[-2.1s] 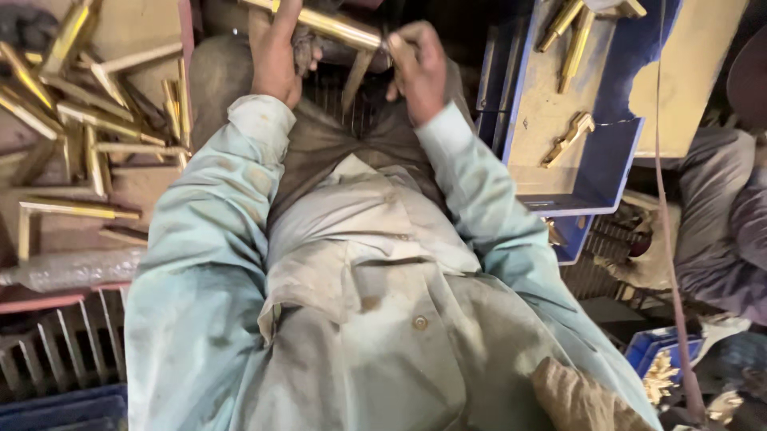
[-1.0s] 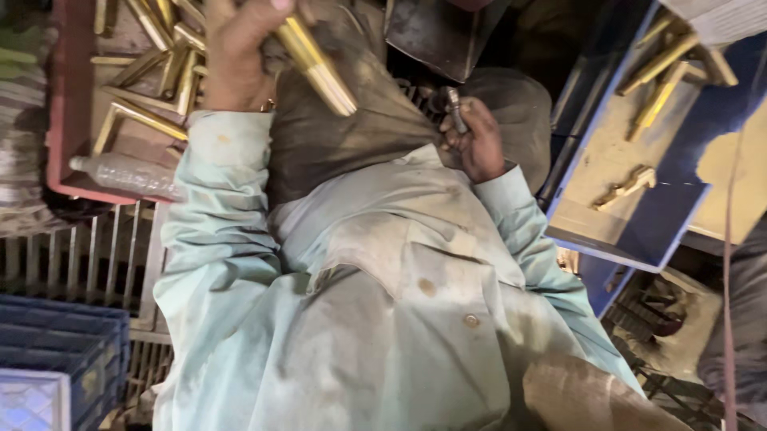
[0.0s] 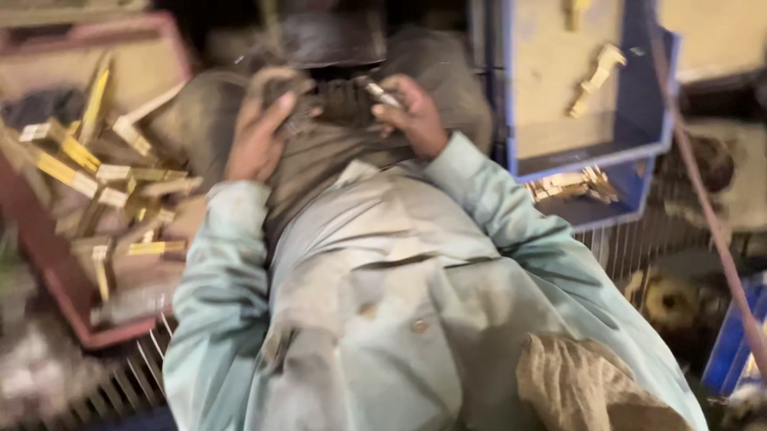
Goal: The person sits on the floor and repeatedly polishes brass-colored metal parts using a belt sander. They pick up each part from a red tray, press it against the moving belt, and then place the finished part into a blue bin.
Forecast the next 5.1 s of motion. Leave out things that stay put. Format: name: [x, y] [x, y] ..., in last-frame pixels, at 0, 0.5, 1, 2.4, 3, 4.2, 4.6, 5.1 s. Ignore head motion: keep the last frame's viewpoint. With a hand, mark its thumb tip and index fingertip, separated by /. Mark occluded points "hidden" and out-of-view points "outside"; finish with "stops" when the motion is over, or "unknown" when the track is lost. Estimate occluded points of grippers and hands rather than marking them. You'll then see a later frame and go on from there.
L-shaped brass handle: [576, 12] [576, 12] [576, 12] [494, 105] [273, 179] [270, 107] [271, 67] [270, 69]
short steel rod tool: [382, 95] [573, 31] [559, 48] [506, 138] [391, 160] [348, 94] [336, 57] [335, 61]
small gray rag: [291, 102] [288, 112] [287, 98] [412, 117] [259, 203] [259, 140] [261, 96] [262, 96]
left hand: [288, 100]/[285, 79] [283, 98]/[283, 80] [285, 87]/[288, 72] [420, 147]/[436, 96] [252, 170]/[239, 161] [249, 103]/[248, 96] [252, 61]/[254, 59] [252, 58]/[254, 59]
right hand: [377, 110]/[380, 94] [553, 29]/[562, 33] [556, 37]/[561, 34] [501, 149]/[514, 121] [376, 178]/[371, 155] [337, 105]/[342, 95] [324, 62]/[331, 61] [321, 62]/[328, 59]

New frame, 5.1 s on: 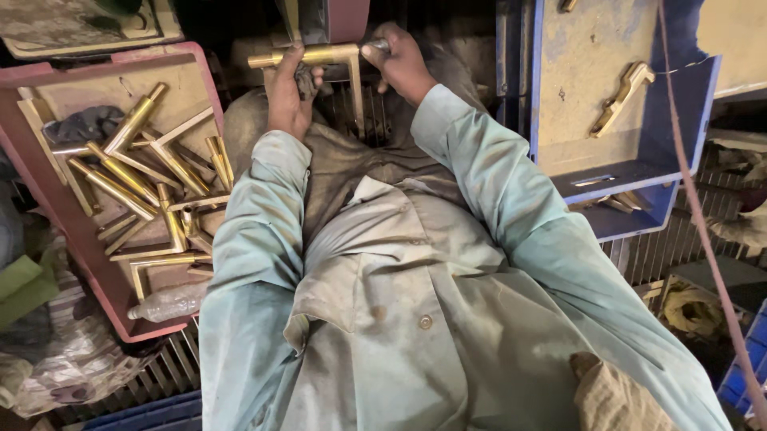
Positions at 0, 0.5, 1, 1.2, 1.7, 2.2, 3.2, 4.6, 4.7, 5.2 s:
L-shaped brass handle: [314, 55] [312, 57] [324, 66] [334, 98] [325, 82] [324, 57] stops
short steel rod tool: [378, 47] [376, 46] [396, 57] [427, 103] [408, 80] [389, 50] [389, 55] [385, 49] [386, 46] [377, 49]
small gray rag: [306, 81] [305, 84] [312, 98] [318, 134] [312, 113] [314, 86] [317, 91] [314, 91] [315, 89] [320, 87]
left hand: [298, 43]/[299, 44] [297, 49]/[299, 50] [303, 57]/[304, 51] [316, 98]/[308, 80] [305, 70]/[301, 64] [308, 49]/[304, 45] stops
right hand: [364, 47]/[370, 45] [362, 48]/[366, 45] [382, 62]/[389, 51] [410, 111]/[424, 89] [394, 90]/[399, 77] [377, 58]/[382, 48] [374, 57]/[379, 51] [376, 54]/[381, 41] [376, 52]/[380, 43] [375, 42]/[378, 54]

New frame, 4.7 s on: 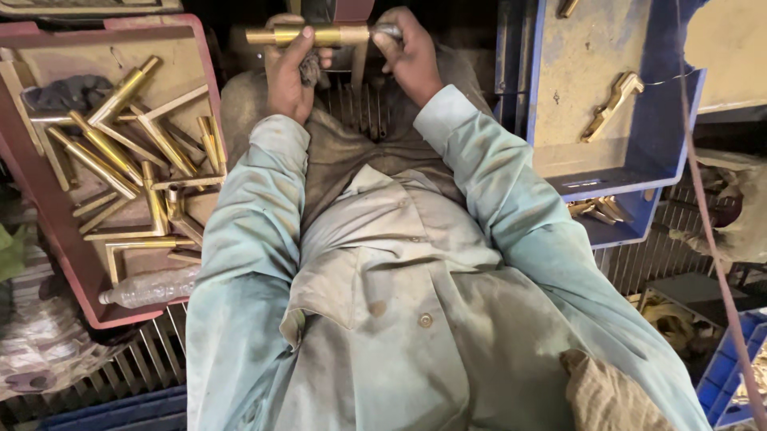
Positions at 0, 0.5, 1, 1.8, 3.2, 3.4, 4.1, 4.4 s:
L-shaped brass handle: [319, 36] [318, 38] [320, 41] [318, 34] [315, 48] [321, 46] [316, 95] [305, 110]
short steel rod tool: [386, 30] [375, 33] [379, 32] [387, 30] hidden [377, 39] [431, 148] [407, 174]
small gray rag: [310, 68] [315, 68] [319, 68] [310, 66] [316, 75] [315, 73] [290, 126] [280, 140]
left hand: [307, 30]/[297, 20] [308, 26]/[299, 26] [314, 23]/[311, 30] [310, 35]/[300, 19] [308, 34]/[312, 42] [309, 38]/[314, 39] [273, 74]/[292, 67] [270, 94]/[292, 79]
right hand: [375, 35]/[379, 26] [374, 25]/[376, 39] [376, 25]/[379, 38] [382, 37]/[385, 19] [380, 26]/[378, 41] [389, 30]/[384, 38] [421, 153]/[436, 131] [386, 177]/[398, 127]

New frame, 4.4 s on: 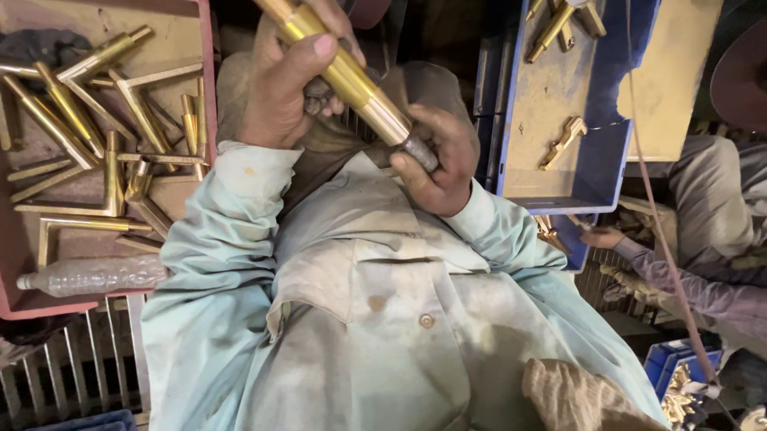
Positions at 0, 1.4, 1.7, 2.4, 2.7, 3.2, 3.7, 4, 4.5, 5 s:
L-shaped brass handle: [342, 72] [76, 141] hidden hidden hidden hidden hidden hidden hidden hidden
L-shaped brass handle: [551, 30] [551, 30] [551, 30] [551, 30] [551, 30] [552, 38] [553, 44] [540, 95] [551, 139] [401, 157]
short steel rod tool: [418, 152] [339, 110] [337, 103] [378, 93] [429, 77] [495, 87] [556, 96] [589, 102] [610, 136] [410, 157]
small gray rag: [319, 92] outside [60, 77] [315, 108] [313, 109] [297, 120] [307, 118] [308, 117] [317, 119] hidden
left hand: [326, 40]/[338, 39] [36, 111]/[9, 97] [92, 57]/[68, 51] [322, 88]/[325, 76] [316, 88]/[325, 83] [296, 97]/[306, 90] [309, 91]/[321, 93] [318, 96]/[324, 90] [333, 105]/[338, 79] [404, 181]/[412, 137]
right hand: [396, 154]/[418, 106] [336, 117]/[333, 112] [336, 114]/[333, 110] [372, 103]/[369, 92] [422, 84]/[432, 68] [540, 35]/[549, 45] [520, 71]/[530, 76] [558, 98]/[575, 94] [589, 133]/[594, 126] [397, 161]/[393, 145]

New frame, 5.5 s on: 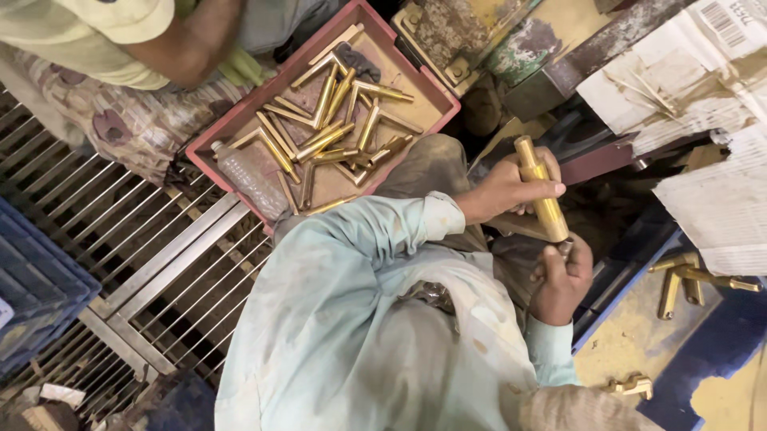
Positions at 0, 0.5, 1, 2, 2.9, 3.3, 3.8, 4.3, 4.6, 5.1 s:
L-shaped brass handle: [543, 198] [549, 217] [581, 213] [553, 167] [550, 167] [554, 167] [620, 200] [568, 175] [557, 176] [552, 178]
short steel rod tool: [564, 249] [546, 271] [558, 243] [575, 203] [576, 204] [581, 204] [640, 261] [591, 214] [581, 214] [579, 213]
small gray rag: hidden hidden [560, 220] [532, 169] [531, 171] [534, 171] [583, 201] [543, 177] [533, 179] [530, 183]
left hand: [559, 190]/[551, 187] [572, 218]/[566, 210] [583, 212]/[590, 199] [557, 151]/[550, 152] [553, 152]/[549, 155] [556, 150]/[552, 154] [613, 187]/[612, 178] [569, 160]/[563, 158] [558, 162]/[550, 159] [555, 164]/[544, 163]
right hand: [549, 249]/[560, 231] [526, 259]/[546, 237] [592, 259]/[596, 246] [570, 196]/[570, 198] [570, 196]/[569, 197] [574, 196]/[574, 198] [627, 251]/[652, 252] [584, 212]/[587, 210] [573, 210]/[577, 210] [576, 207]/[572, 210]

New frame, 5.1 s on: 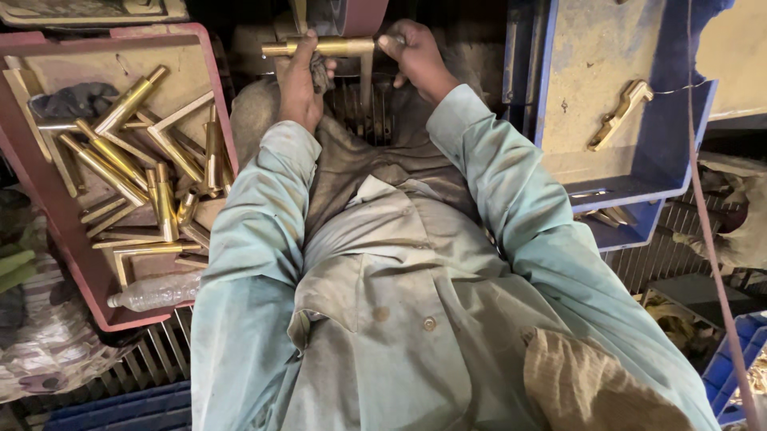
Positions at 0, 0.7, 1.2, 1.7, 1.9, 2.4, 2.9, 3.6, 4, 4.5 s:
short steel rod tool: [391, 41] [386, 37] [381, 38] [375, 44] [382, 36] [379, 42] [375, 53] [389, 38] [386, 42] [372, 45]

